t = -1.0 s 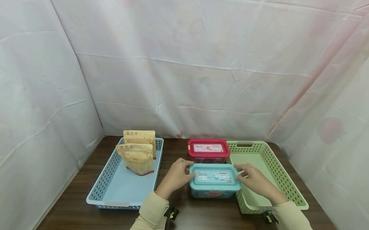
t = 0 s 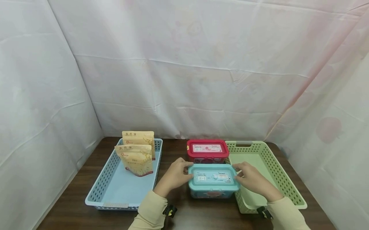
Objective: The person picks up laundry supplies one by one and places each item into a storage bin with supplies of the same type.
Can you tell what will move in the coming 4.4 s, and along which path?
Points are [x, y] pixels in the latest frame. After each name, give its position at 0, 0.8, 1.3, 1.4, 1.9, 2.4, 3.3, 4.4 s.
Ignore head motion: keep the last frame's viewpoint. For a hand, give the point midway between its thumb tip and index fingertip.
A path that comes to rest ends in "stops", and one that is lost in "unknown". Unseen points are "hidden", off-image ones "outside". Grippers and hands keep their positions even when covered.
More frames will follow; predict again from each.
teal plastic laundry pod box: [213, 181] [206, 181] [200, 181] [199, 181] [196, 181] stops
left hand: [193, 172] [185, 172] [179, 172] [178, 172] [175, 171] [176, 172] [173, 175] [172, 176]
right hand: [233, 174] [227, 175] [220, 175] [219, 175] stops

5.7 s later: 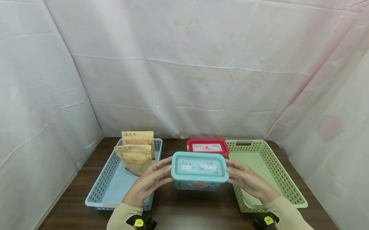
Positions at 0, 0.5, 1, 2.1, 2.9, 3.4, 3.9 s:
teal plastic laundry pod box: [199, 171] [202, 166] [210, 163] [239, 163] [262, 162] stops
left hand: [170, 163] [171, 159] [180, 157] [211, 156] [236, 155] stops
right hand: [225, 166] [230, 162] [237, 158] [264, 160] unknown

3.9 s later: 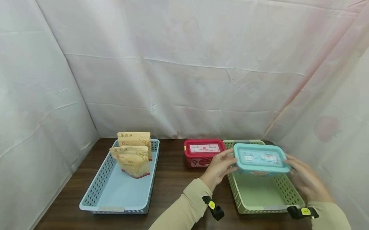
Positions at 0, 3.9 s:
teal plastic laundry pod box: [261, 160] [249, 155]
right hand: [284, 158] [272, 146]

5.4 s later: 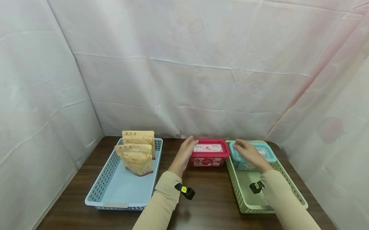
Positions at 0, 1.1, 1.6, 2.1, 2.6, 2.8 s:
red plastic laundry pod box: [208, 153] [208, 153] [208, 152] [205, 152] [199, 152] [198, 152]
left hand: [194, 139] [191, 144] [190, 145] [187, 144] [180, 144] [178, 144]
right hand: [234, 142] [225, 147] [225, 146] [223, 147] [216, 146] [214, 146]

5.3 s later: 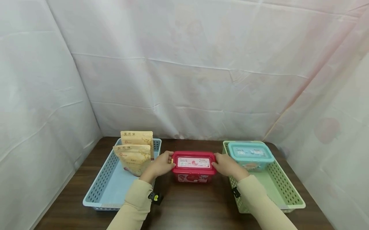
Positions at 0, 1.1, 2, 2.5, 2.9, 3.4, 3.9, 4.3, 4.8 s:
red plastic laundry pod box: [194, 167] [195, 181] [195, 181] [195, 180] [195, 181] [195, 180] [197, 179] [197, 174] [197, 167]
left hand: [173, 160] [173, 175] [172, 174] [172, 175] [171, 176] [172, 176] [171, 173] [171, 168] [169, 160]
right hand: [213, 162] [214, 174] [219, 173] [218, 175] [218, 175] [218, 175] [219, 174] [221, 168] [224, 162]

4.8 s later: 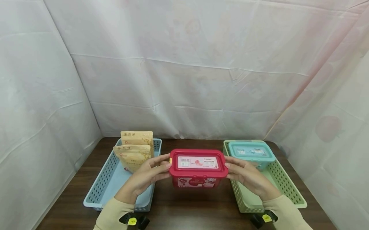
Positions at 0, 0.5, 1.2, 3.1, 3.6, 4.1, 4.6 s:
red plastic laundry pod box: [198, 167] [200, 166] [214, 166] [268, 168] [268, 171] [265, 176] [265, 178]
left hand: [169, 160] [171, 158] [186, 160] [245, 163] [244, 166] [243, 173] [243, 175]
right hand: [225, 162] [227, 160] [240, 161] [298, 168] unknown

